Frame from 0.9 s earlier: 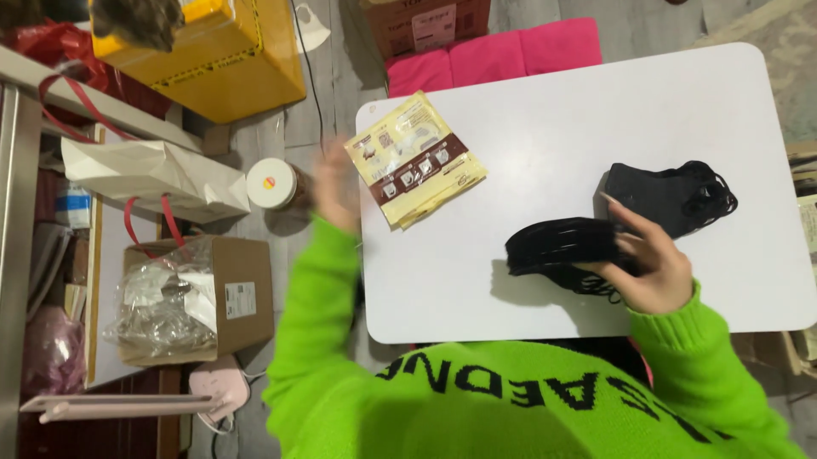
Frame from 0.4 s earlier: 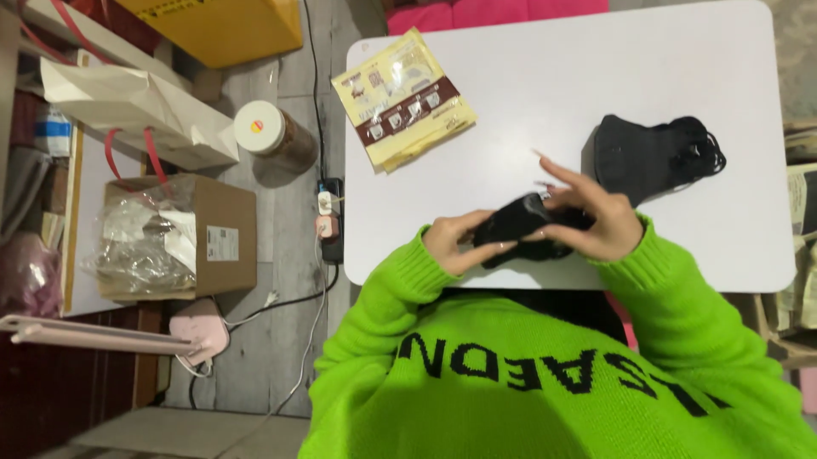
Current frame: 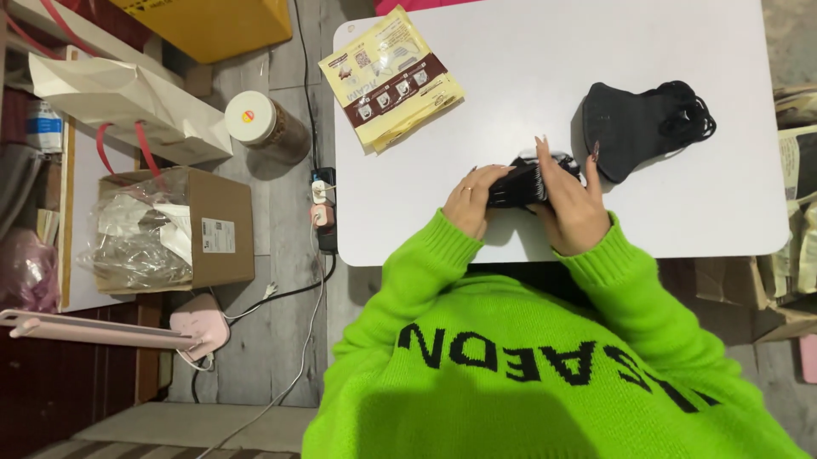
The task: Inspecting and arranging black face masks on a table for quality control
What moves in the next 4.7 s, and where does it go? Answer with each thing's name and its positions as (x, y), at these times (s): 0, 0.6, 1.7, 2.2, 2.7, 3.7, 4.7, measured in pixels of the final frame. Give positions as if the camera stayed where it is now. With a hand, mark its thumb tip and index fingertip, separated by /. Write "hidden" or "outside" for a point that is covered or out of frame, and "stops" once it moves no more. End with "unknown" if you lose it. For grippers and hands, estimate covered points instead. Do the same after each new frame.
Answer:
stack of black face masks: (526, 185) (495, 171) (504, 181) (510, 184) (510, 187) (541, 213) (542, 221)
single black face mask: (638, 128) (638, 128) (637, 122) (650, 123) (527, 184) hidden hidden
left hand: (495, 196)/(505, 171) (488, 191)/(465, 175) (484, 190)/(478, 171) (485, 192)/(484, 173) (487, 196)/(486, 168) (532, 235)/(528, 202) (531, 263)/(521, 217)
right hand: (532, 196)/(539, 155) (562, 208)/(573, 196) (610, 153)/(620, 133) (666, 163)/(675, 138) (515, 219)/(490, 211) (543, 231)/(582, 191) (557, 215)/(565, 197)

